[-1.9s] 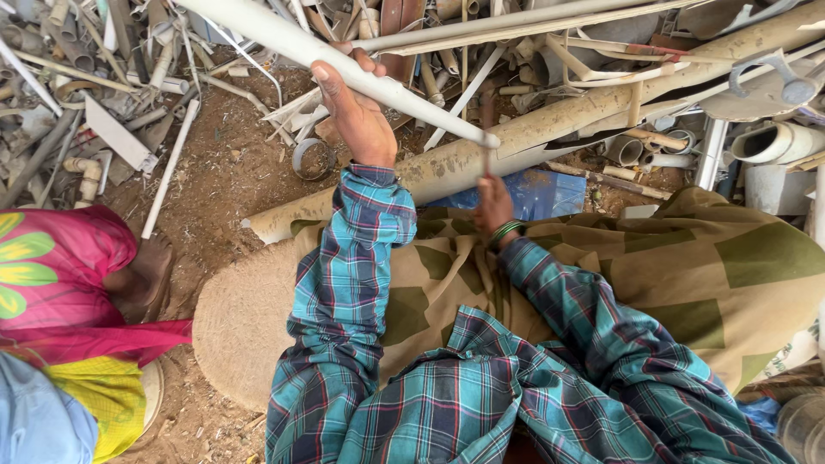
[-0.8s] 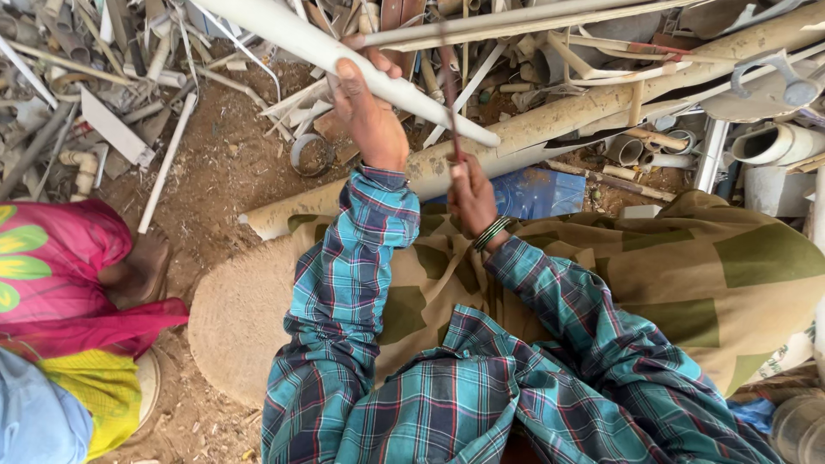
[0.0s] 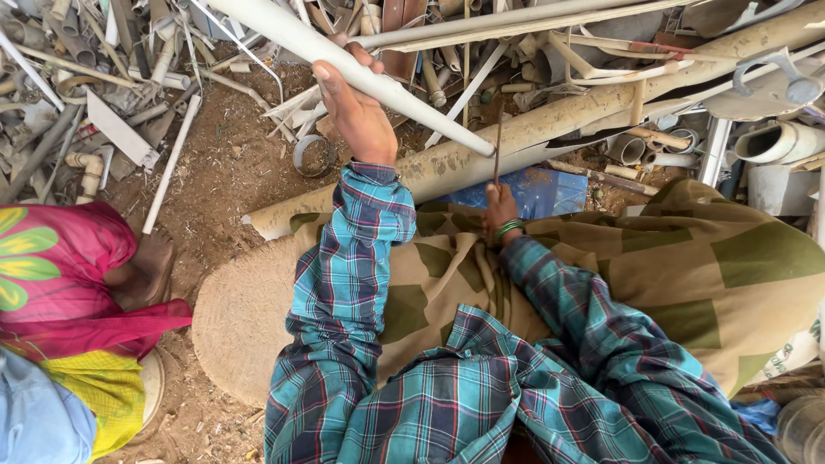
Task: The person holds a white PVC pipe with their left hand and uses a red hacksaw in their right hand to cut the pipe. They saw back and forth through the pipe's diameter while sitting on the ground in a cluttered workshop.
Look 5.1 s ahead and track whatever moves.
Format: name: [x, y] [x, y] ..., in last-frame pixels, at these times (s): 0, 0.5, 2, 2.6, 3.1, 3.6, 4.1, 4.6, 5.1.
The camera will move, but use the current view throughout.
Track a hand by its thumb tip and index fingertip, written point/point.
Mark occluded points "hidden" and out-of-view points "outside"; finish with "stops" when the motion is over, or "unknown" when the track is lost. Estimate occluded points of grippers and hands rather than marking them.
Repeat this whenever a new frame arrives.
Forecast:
long white PVC pipe: [325, 54] [315, 53] [310, 59] [337, 59] [428, 23] [415, 74] [344, 76] [207, 76] [351, 48]
red hacksaw: [498, 148] [496, 157] [491, 143] [455, 100] [534, 83] [568, 139] [564, 145] [497, 188] [439, 100]
left hand: [319, 77]/[344, 42] [339, 62]/[351, 44] [351, 77]/[372, 70] [369, 67]/[382, 65] [440, 67]/[420, 43] [380, 59]/[397, 51] [305, 80]/[228, 99] [214, 73]/[140, 50] [378, 51]/[336, 20]
right hand: [482, 176]/[480, 176] [477, 180]/[477, 179] [482, 176]/[481, 171] [458, 173]/[455, 161] [514, 136]/[505, 130] [569, 134]/[543, 139] [578, 130]/[561, 116] [484, 211]/[474, 212] [450, 183]/[446, 158]

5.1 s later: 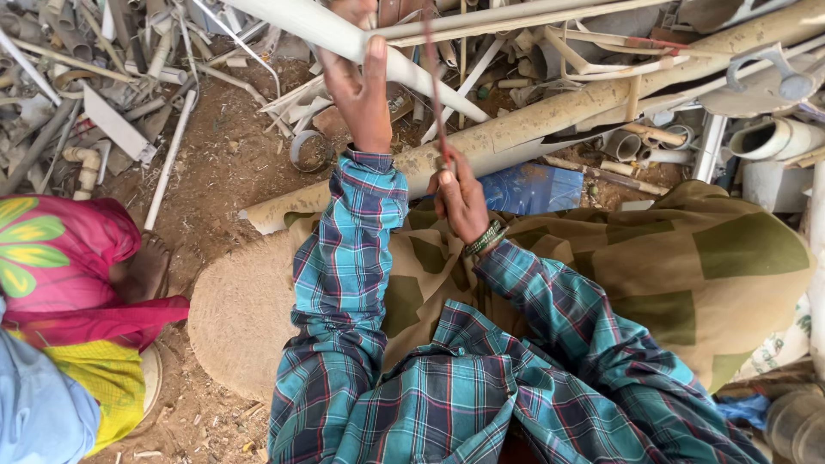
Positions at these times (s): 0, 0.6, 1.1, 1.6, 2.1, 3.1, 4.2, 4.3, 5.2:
long white PVC pipe: [348, 40] [286, 68] [269, 90] [268, 100] [265, 117] [260, 93] [268, 89] [274, 80] [273, 87]
red hacksaw: [436, 93] [461, 110] [471, 106] [464, 99] [479, 116] [474, 134] [455, 111] [428, 101] [455, 94]
left hand: [375, 43]/[332, 12] [362, 79]/[364, 84] [365, 106]/[372, 96] [367, 106]/[376, 99] [395, 123]/[404, 111] [349, 68]/[351, 71] [361, 60]/[357, 59] [378, 61]/[370, 56] [375, 84]/[371, 69]
right hand: [446, 176]/[443, 151] [456, 160]/[440, 162] [467, 147]/[451, 167] [464, 136]/[449, 156] [480, 139]/[469, 165] [462, 167]/[453, 187] [447, 171]/[438, 177] [436, 180]/[434, 169] [453, 159]/[441, 167]

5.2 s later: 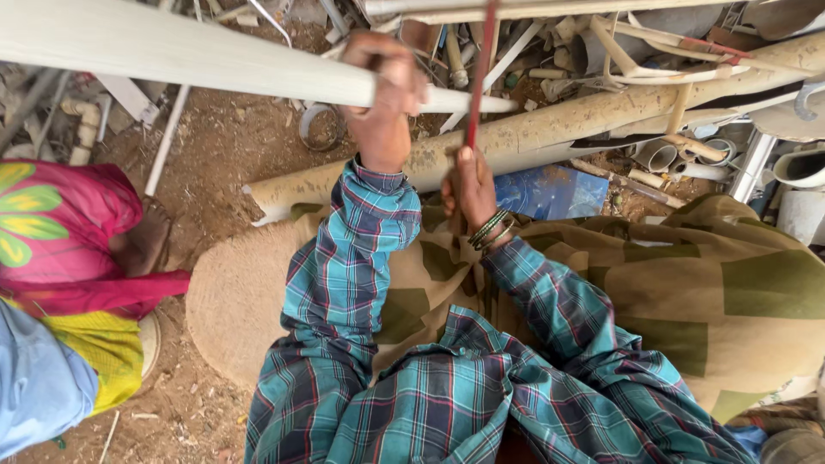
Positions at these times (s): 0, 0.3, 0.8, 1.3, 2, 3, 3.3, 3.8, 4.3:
long white PVC pipe: [284, 70] [279, 60] [284, 49] [239, 69] [267, 104] [262, 87] [251, 85] [253, 89] [248, 95]
red hacksaw: [480, 84] [491, 93] [487, 107] [485, 116] [429, 97] [437, 94] [454, 94] [448, 97] [472, 108]
left hand: [399, 76]/[395, 57] [387, 73]/[400, 57] [396, 66]/[406, 50] [290, 48]/[300, 37] [374, 106]/[392, 82] [356, 80]/[362, 57] [322, 56]/[334, 51] [307, 58]/[313, 54] [315, 69]/[267, 69]
right hand: [469, 155]/[455, 161] [477, 144]/[470, 152] [499, 139]/[508, 146] [494, 141]/[502, 141] [495, 143]/[491, 150] [501, 143]/[492, 138] [496, 139]/[504, 136] [487, 137]/[494, 124] [483, 157]/[476, 161]

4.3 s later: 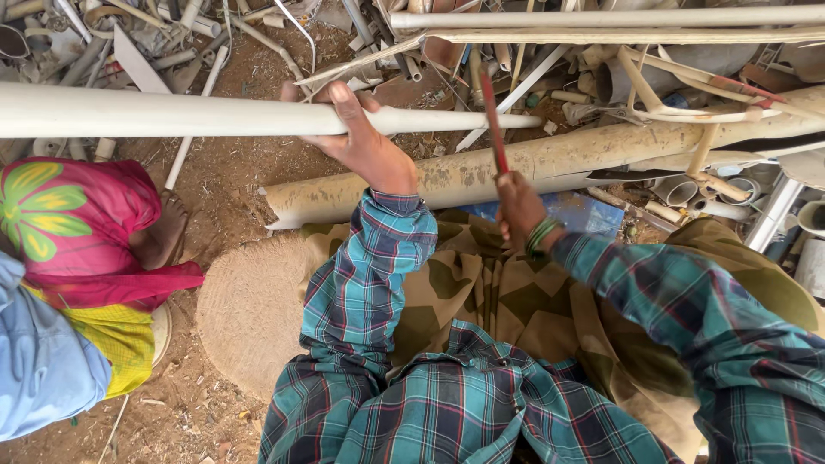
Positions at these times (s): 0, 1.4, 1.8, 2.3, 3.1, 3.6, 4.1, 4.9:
long white PVC pipe: [271, 117] [277, 117] [274, 106] [276, 87] [277, 91] [276, 86] [276, 84] [274, 67]
red hacksaw: [494, 126] [460, 115] [446, 110] [455, 110] [505, 133] [504, 147] [489, 140] [460, 99]
left hand: [339, 94]/[291, 89] [405, 88]/[387, 74] [400, 92]/[376, 76] [414, 88]/[386, 61] [406, 83]/[392, 68] [414, 78]/[395, 69] [397, 73]/[363, 55] [385, 71]/[368, 48]
right hand: [502, 177]/[494, 180] [469, 187]/[470, 177] [462, 195]/[462, 187] [462, 195]/[463, 184] [494, 173]/[491, 180] [494, 184]/[492, 187] [482, 183]/[479, 180] [478, 160]/[476, 163]

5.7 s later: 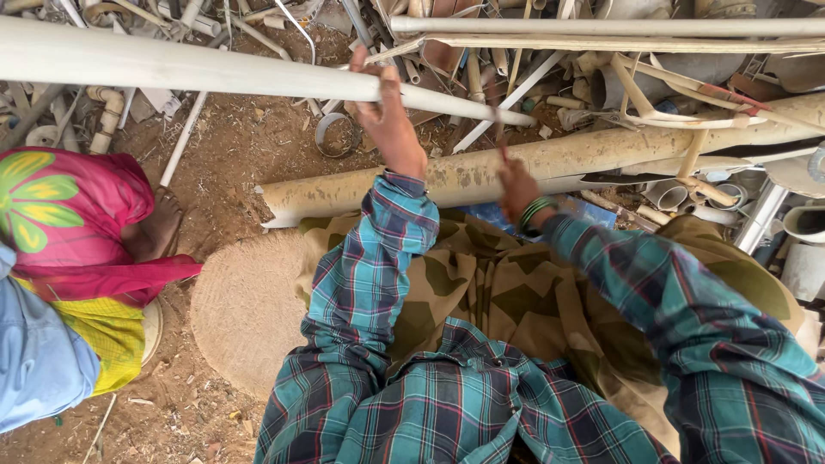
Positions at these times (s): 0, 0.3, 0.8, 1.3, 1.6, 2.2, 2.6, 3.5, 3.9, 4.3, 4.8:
long white PVC pipe: [277, 77] [286, 67] [288, 79] [291, 89] [287, 88] [342, 59] [409, 57] [414, 56] [430, 63] [440, 62] [438, 63]
red hacksaw: [498, 126] [438, 90] [456, 96] [455, 111] [500, 135] [486, 105] [516, 125] [547, 149] [509, 104] [486, 83] [490, 87]
left hand: [394, 71]/[363, 49] [417, 76]/[381, 47] [436, 82]/[394, 45] [439, 85]/[425, 58] [413, 74]/[394, 51] [465, 78]/[449, 57] [472, 74]/[460, 66] [445, 43]/[409, 42] [458, 54]/[435, 27] [469, 54]/[435, 24] [459, 54]/[446, 29]
right hand: [497, 163]/[500, 163] [469, 179]/[464, 170] [477, 181]/[473, 174] [475, 197]/[474, 186] [501, 178]/[501, 185] [486, 187]/[485, 181] [503, 183]/[498, 187] [529, 179]/[524, 186] [504, 161]/[501, 159] [490, 164]/[487, 148] [490, 172]/[487, 156]

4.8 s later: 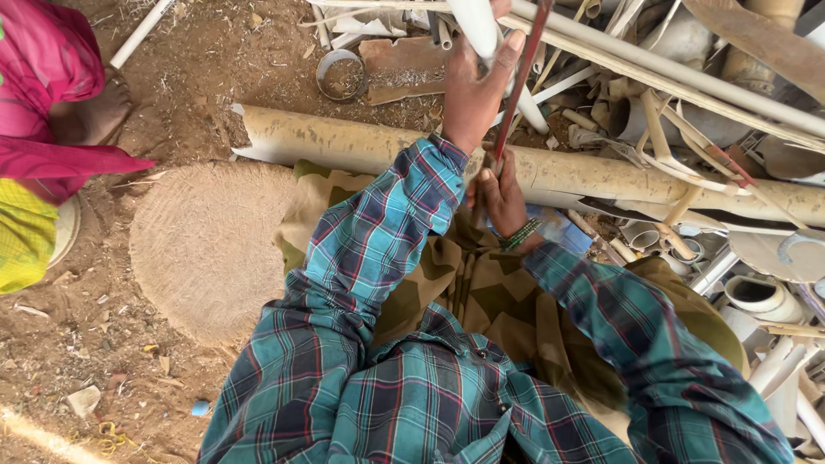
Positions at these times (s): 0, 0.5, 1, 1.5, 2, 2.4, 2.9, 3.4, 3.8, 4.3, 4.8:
long white PVC pipe: [487, 44] [491, 45] [488, 43] [475, 39] [421, 36] [438, 38] [453, 47] [453, 49] [452, 47] [461, 55] [443, 52]
red hacksaw: [518, 88] [525, 82] [522, 80] [510, 90] [488, 102] [485, 94] [500, 95] [506, 102] [498, 99] [514, 114] [515, 140]
left hand: [516, 43]/[505, 12] [513, 50]/[505, 17] [512, 49]/[494, 22] [508, 40]/[489, 22] [450, 26]/[441, 22] [473, 28]/[460, 24] [498, 40]/[492, 29] [500, 42]/[495, 30] [501, 36]/[496, 25] [515, 50]/[511, 40] [497, 49]/[485, 29]
right hand: [491, 172]/[492, 155] [496, 162]/[497, 146] [494, 154]/[494, 138] [484, 170]/[485, 153] [469, 183]/[468, 168] [475, 186]/[473, 171] [478, 185]/[476, 168] [486, 182]/[485, 169] [483, 188]/[482, 175] [489, 185]/[491, 171] [494, 178]/[496, 172]

